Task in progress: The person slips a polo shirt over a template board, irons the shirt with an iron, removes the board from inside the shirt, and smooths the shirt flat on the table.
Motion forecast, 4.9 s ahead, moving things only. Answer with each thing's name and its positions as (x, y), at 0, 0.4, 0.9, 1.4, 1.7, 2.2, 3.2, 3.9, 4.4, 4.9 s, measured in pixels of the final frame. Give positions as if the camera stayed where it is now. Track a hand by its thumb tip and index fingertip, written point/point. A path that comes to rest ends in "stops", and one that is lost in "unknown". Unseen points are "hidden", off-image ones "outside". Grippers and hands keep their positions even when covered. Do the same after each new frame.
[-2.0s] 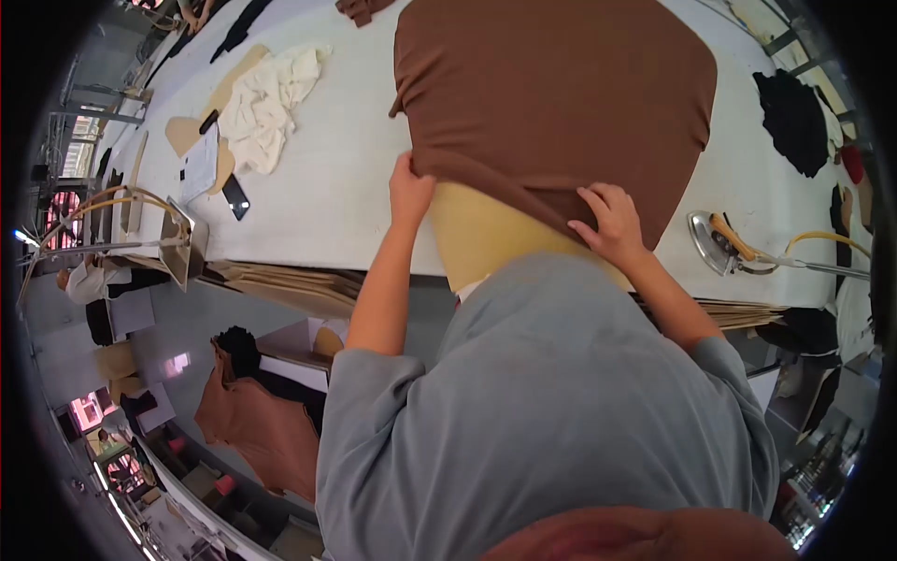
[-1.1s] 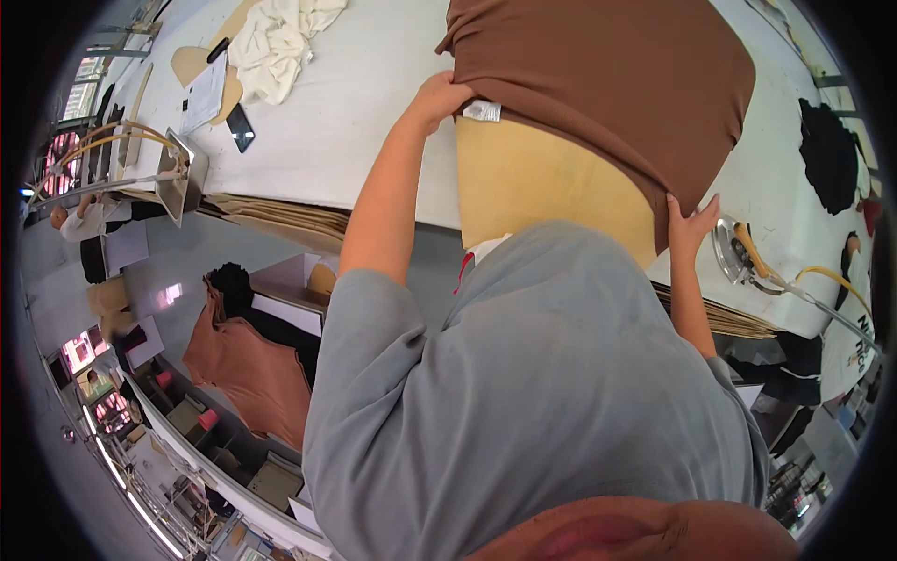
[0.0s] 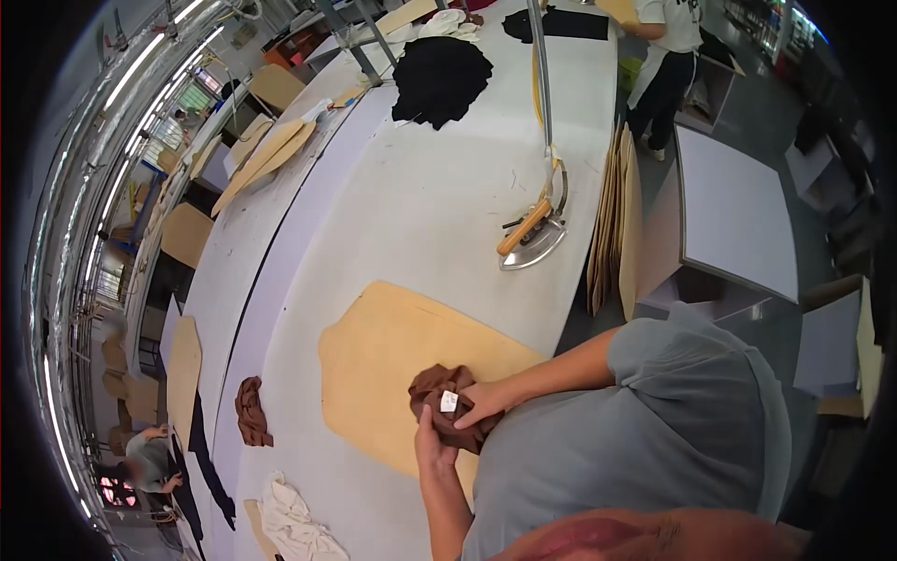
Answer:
brown polo shirt: (446, 401) (460, 355) (463, 339) (457, 344) (424, 161) (459, 77) stops
brown polo shirt: (252, 412) (252, 412) (252, 412) (252, 412) (252, 412) (252, 412) (273, 410) (423, 427) (406, 353) (419, 376)
tan torso-shaped template board: (406, 365) (406, 365) (406, 365) (406, 365) (406, 365) (402, 377) (382, 374) stops
left hand: (420, 404)/(438, 397) (407, 341)/(430, 335) (415, 317)/(436, 314) (418, 311)/(423, 315) (419, 359)/(422, 355) (456, 440)/(430, 442) (287, 414)/(288, 417) (329, 499)/(334, 495) (363, 361)/(352, 353) (353, 384)/(364, 375)
right hand: (452, 419)/(450, 415) (454, 360)/(454, 356) (456, 345)/(450, 330) (447, 304)/(443, 297) (403, 96)/(404, 96) (411, 333)/(397, 319) (407, 366)/(391, 356) (413, 340)/(400, 339) (338, 325)/(340, 330) (391, 357)/(384, 364)

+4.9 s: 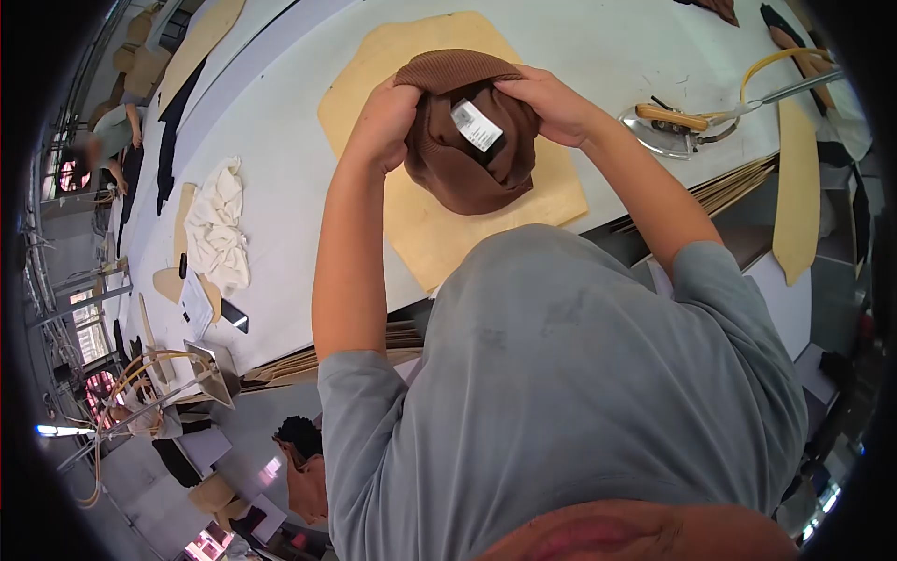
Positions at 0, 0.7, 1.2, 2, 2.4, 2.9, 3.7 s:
brown polo shirt: (469, 136) (473, 139) (531, 31) (538, 3) (435, 110) (394, 124) (344, 155)
left hand: (426, 80)/(443, 81) (428, 92)/(448, 88) (293, 62)/(293, 54) (268, 125)/(269, 95) (364, 237)/(363, 235) (395, 202)/(397, 184) (374, 224)/(380, 214)
right hand: (497, 85)/(477, 88) (498, 95)/(476, 98) outside outside (591, 148)/(595, 150) (469, 190)/(444, 157) (331, 126)/(300, 118)

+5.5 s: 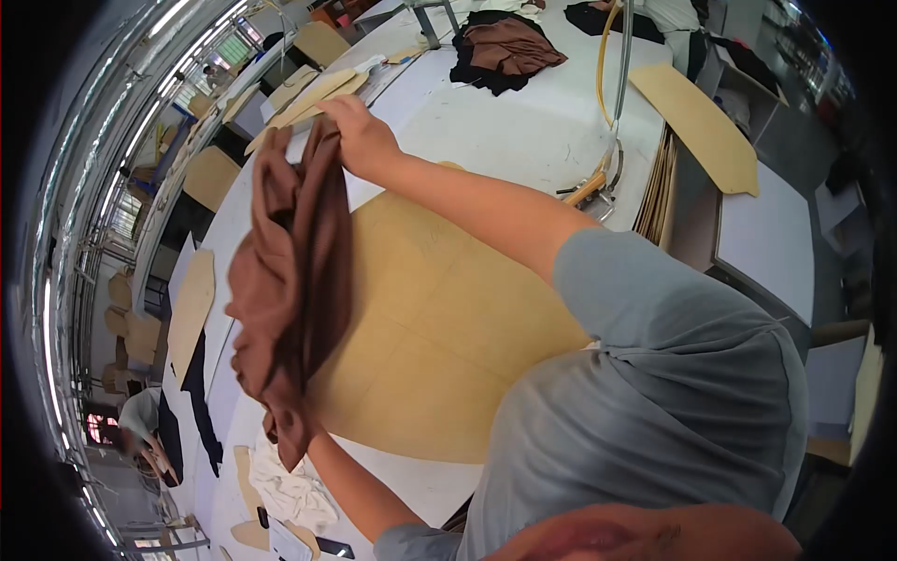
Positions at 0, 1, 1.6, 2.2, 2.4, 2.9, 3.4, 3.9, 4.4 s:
brown polo shirt: (292, 280) (346, 274) (426, 320) (426, 358) (416, 345) (425, 323) (413, 327) (414, 345) (422, 346)
tan torso-shaped template board: (428, 323) (453, 343) (430, 325) (434, 336) (424, 322) stops
left hand: (287, 359)/(278, 344) (377, 431)/(346, 421) (520, 445)/(517, 440) (289, 362)/(277, 368) (267, 320)/(282, 342) (283, 379)/(278, 369) (272, 412)/(277, 404) (264, 333)/(278, 331) (259, 323)/(269, 319)
right hand: (337, 149)/(323, 133) (498, 220)/(476, 197) (585, 329)/(577, 322) (367, 230)/(362, 204) (334, 230)/(354, 216) (402, 177)/(403, 179) (444, 155)/(438, 157) (340, 196)/(361, 202) (328, 210)/(346, 202)

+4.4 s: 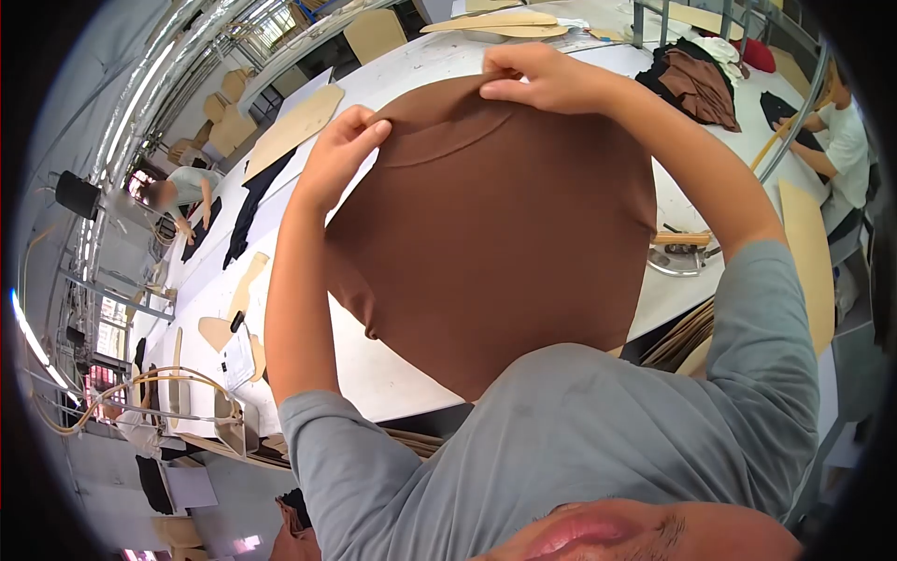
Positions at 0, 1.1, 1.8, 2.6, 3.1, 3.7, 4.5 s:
brown polo shirt: (493, 236) (495, 239) (508, 284) (492, 245) (511, 234) (500, 240) (517, 298)
tan torso-shaped template board: (493, 238) (497, 245) (511, 295) (491, 251) (510, 240) (505, 250) (526, 313)
left hand: (380, 136)/(388, 141) (345, 240)/(332, 231) (403, 371)/(410, 365) (400, 315)/(408, 315) (383, 285)/(369, 271) (434, 322)/(449, 323) (470, 380)/(472, 381)
right hand: (494, 89)/(509, 95) (603, 137)/(602, 121) (613, 246)/(610, 256) (616, 220)/(611, 227) (605, 198)/(610, 182) (609, 261)/(615, 272) (622, 315)/(616, 323)

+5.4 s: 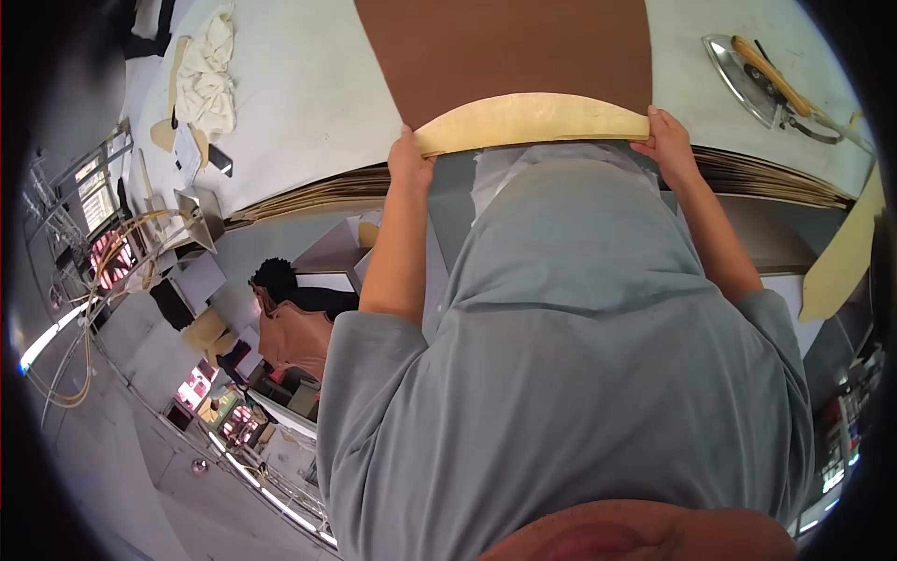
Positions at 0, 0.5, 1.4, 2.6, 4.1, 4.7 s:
brown polo shirt: (512, 49) outside outside outside stops
tan torso-shaped template board: (521, 91) (507, 6) outside stops
steam iron with wooden handle: (757, 81) (757, 81) (757, 81) (757, 81) outside outside
left hand: (398, 127)/(416, 128) (425, 108)/(396, 89) outside outside (308, 46)/(296, 57) (308, 35)/(298, 48)
right hand: (651, 108)/(639, 117) (647, 104)/(657, 119) unknown

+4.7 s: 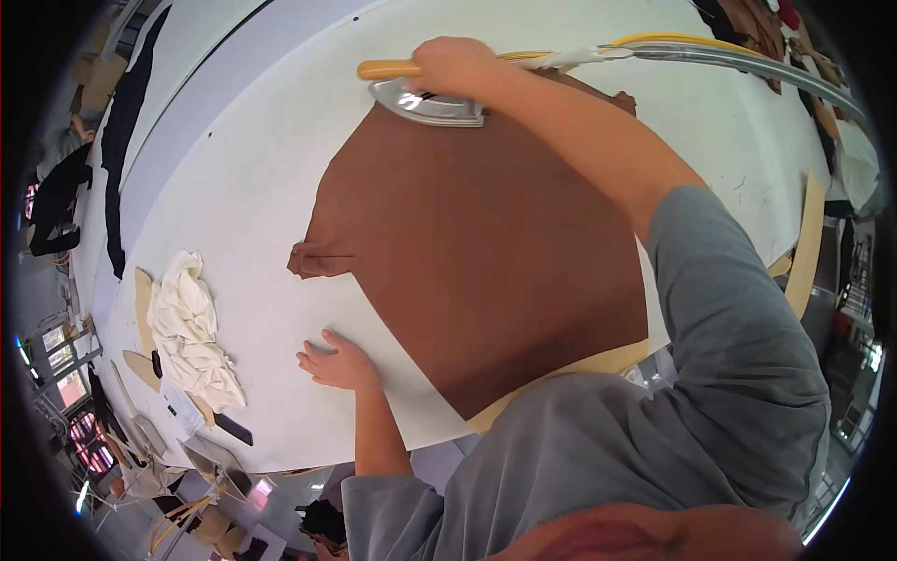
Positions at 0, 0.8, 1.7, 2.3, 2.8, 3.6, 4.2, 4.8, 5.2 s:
steam iron with wooden handle: (428, 95) (389, 151) (499, 215) (517, 280) (509, 312) (649, 333) (520, 427) (657, 331) (658, 340)
left hand: (322, 336)/(310, 343) (324, 334)/(308, 344) (356, 329)/(340, 328) (566, 392)/(577, 358) (566, 401)/(584, 371) (624, 370)/(624, 346) (560, 407)/(542, 394) (618, 373)/(610, 361) (637, 375)/(635, 352)
right hand: (417, 85)/(435, 77) (405, 118)/(420, 115) (496, 183)/(512, 175) (513, 240)/(528, 232) (515, 282)/(526, 262) (613, 300)/(616, 278) (500, 396)/(504, 383) (629, 290)/(632, 275) (628, 301)/(633, 286)

